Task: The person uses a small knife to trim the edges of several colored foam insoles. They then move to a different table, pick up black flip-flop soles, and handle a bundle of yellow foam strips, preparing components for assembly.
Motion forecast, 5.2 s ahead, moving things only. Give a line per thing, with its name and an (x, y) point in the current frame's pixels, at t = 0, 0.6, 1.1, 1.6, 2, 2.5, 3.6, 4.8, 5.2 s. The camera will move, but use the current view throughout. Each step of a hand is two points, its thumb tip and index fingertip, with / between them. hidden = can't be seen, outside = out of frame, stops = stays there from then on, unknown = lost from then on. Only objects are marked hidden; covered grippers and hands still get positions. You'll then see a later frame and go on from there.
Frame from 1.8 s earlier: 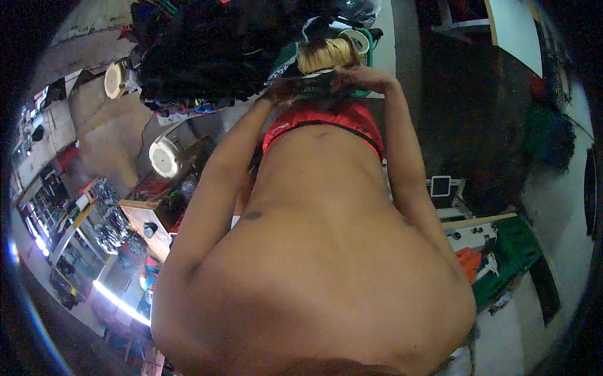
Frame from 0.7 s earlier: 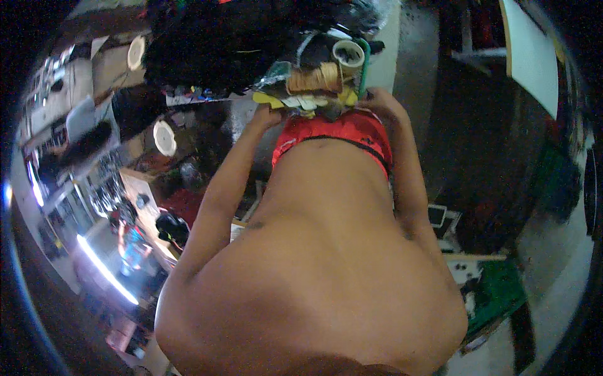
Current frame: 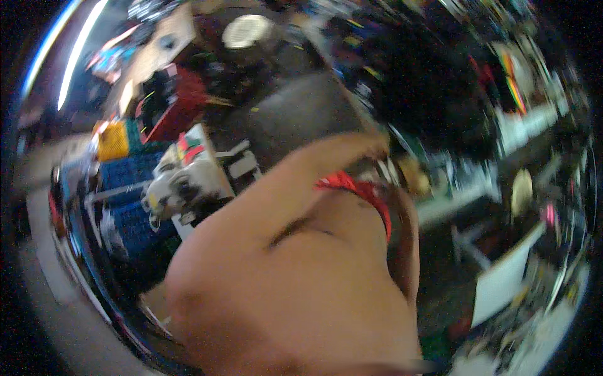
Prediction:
bundle of yellow and white strips: hidden (316, 124) (279, 85) (218, 36) (197, 23) (166, 15) (172, 6) outside outside
left hand: (371, 161)/(371, 156) (302, 136)/(302, 135) (259, 95)/(261, 85) (211, 50)/(214, 45) (199, 26)/(205, 34) (164, 17)/(170, 22) (170, 12)/(172, 14) (179, 3)/(179, 5) (174, 4)/(177, 6)
right hand: (375, 190)/(375, 189) (377, 158)/(377, 158) (297, 68)/(298, 75) (219, 34)/(221, 34) (199, 13)/(194, 16) (168, 9)/(165, 10) (193, 2)/(195, 3) (180, 3)/(183, 3) (176, 5)/(179, 5)

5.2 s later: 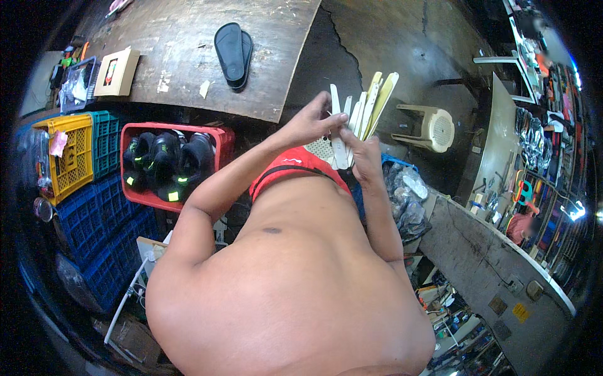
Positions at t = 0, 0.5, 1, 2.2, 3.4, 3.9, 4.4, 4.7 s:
bundle of yellow and white strips: (363, 118) (357, 105) (359, 102) (356, 77) (342, 94) (349, 99) (356, 98) (344, 94)
left hand: (342, 112)/(336, 101) (329, 90)/(330, 92) (348, 98)/(349, 94) (337, 63)/(344, 70) (336, 92)/(337, 93) (337, 81)/(339, 86) (314, 61)/(336, 75) (330, 77)/(339, 88)
right hand: (343, 128)/(342, 118) (338, 117)/(334, 110) (343, 116)/(344, 104) (329, 86)/(336, 85) (335, 107)/(327, 106) (337, 116)/(339, 115) (352, 114)/(342, 114) (336, 113)/(334, 115)

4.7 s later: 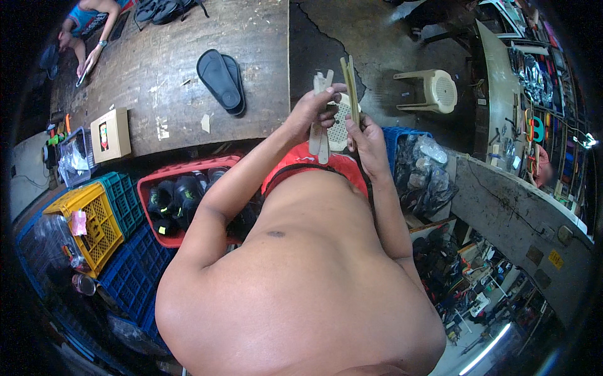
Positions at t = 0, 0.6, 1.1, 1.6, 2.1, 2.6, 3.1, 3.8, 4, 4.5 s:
bundle of yellow and white strips: (351, 99) (357, 95) (366, 96) (365, 95) (382, 96) (361, 88) (348, 90) (399, 104) (399, 102) (392, 99)
single white strip: hidden hidden hidden hidden hidden (323, 100) (317, 105) (344, 88) (343, 88) (286, 89)
left hand: (333, 86)/(343, 93) (342, 96)/(340, 103) (350, 92)/(347, 96) (356, 86)/(359, 92) (353, 78)/(351, 83) (319, 65)/(336, 75) (324, 80)/(332, 85) (345, 93)/(342, 94) (348, 92)/(343, 94) (294, 74)/(287, 78)
right hand: (348, 119)/(346, 121) (350, 110)/(341, 109) (357, 111)/(349, 108) (353, 116)/(346, 116) (368, 109)/(361, 109) (357, 106)/(344, 107) (360, 106)/(340, 109) (402, 125)/(398, 141) (401, 127)/(398, 141) (392, 124)/(390, 140)

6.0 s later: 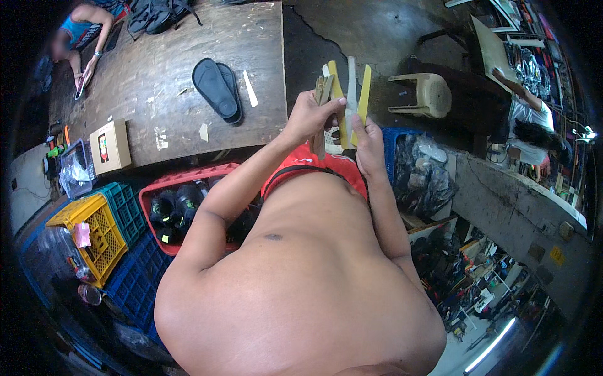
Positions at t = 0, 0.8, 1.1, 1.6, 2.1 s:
bundle of yellow and white strips: (349, 102) (344, 111) (336, 121) (335, 117) (345, 116)
left hand: (345, 100)/(341, 106) (327, 101)/(339, 91) (330, 121)/(342, 96) (338, 112)/(341, 97) (345, 109)/(350, 106)
right hand: (356, 116)/(344, 113) (368, 118)/(353, 122) (353, 134)/(349, 129) (337, 136)/(338, 135) (348, 132)/(343, 136)

